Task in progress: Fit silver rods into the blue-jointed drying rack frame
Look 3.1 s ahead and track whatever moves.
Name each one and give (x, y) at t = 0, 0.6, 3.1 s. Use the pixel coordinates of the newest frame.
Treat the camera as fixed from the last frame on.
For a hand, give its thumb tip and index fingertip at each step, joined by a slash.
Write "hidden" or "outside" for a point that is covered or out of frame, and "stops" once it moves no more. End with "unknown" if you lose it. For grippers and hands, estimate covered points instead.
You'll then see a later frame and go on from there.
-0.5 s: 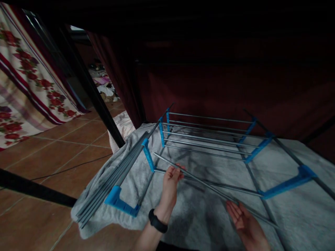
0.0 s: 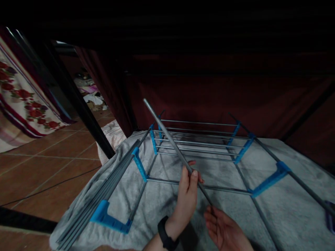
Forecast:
silver metal rod: (186, 165) (198, 196) (211, 204)
left hand: (196, 171)/(196, 165) (201, 200)/(206, 197) (178, 205)/(184, 202)
right hand: (211, 210)/(209, 209) (234, 205)/(231, 202) (262, 209)/(265, 208)

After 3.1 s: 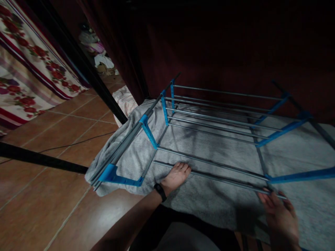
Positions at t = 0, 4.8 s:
left hand: (184, 173)/(190, 171) (170, 161)/(166, 160)

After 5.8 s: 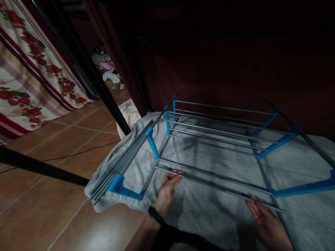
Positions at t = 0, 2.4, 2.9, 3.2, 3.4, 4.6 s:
silver metal rod: (216, 187) (217, 189) (218, 189) (218, 189) (217, 189) (255, 170)
left hand: (180, 176)/(174, 176) (180, 173)/(175, 178) (183, 173)/(178, 176) (184, 174)/(178, 176) (187, 175)/(183, 176) (211, 174)/(221, 169)

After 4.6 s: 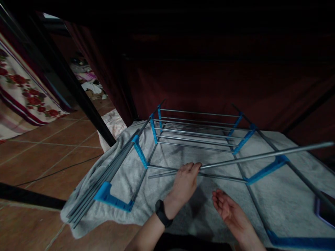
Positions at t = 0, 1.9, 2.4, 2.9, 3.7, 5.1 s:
silver metal rod: (228, 162) (208, 186) (207, 187) (205, 187) (196, 183) (189, 183)
left hand: (195, 172)/(203, 166) (171, 186)/(178, 181) (170, 187)/(178, 180) (166, 185)/(174, 179) (151, 178)/(153, 177) unknown

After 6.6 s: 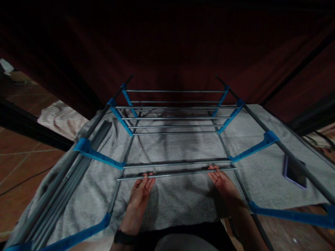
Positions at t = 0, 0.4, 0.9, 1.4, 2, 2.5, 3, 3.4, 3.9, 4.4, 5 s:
silver metal rod: (178, 174) (180, 174) (181, 174) (176, 171) (176, 153) (181, 146) (182, 146) (181, 146) (180, 145) (182, 150) (182, 166)
left hand: (148, 177)/(142, 182) (149, 175)/(144, 182) (151, 178)/(146, 179) (148, 178)/(143, 177) (154, 158)/(150, 157) (155, 146)/(153, 146) (154, 146)/(153, 147) (154, 146)/(153, 146) (156, 146)/(152, 147) (153, 152)/(150, 152) (152, 172)/(147, 171)
right hand: (216, 169)/(216, 168) (217, 169)/(216, 168) (216, 169)/(217, 170) (214, 164)/(214, 163) (209, 148)/(211, 145) (206, 146)/(207, 143) (206, 144)/(207, 144) (205, 145)/(206, 144) (204, 144)/(207, 144) (212, 149)/(213, 147) (213, 162)/(214, 161)

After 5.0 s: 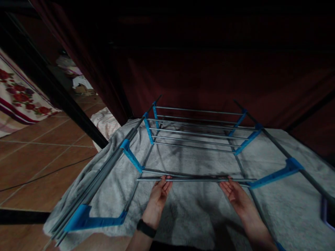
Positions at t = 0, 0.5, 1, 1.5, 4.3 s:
silver metal rod: (196, 180) (197, 188) (189, 187) (186, 187) (199, 193)
left hand: (167, 179)/(164, 178) (165, 181)/(163, 180) (156, 183)/(156, 180) (152, 181)/(153, 180) (154, 190)/(147, 183)
right hand: (229, 182)/(231, 182) (232, 193)/(233, 193) unknown

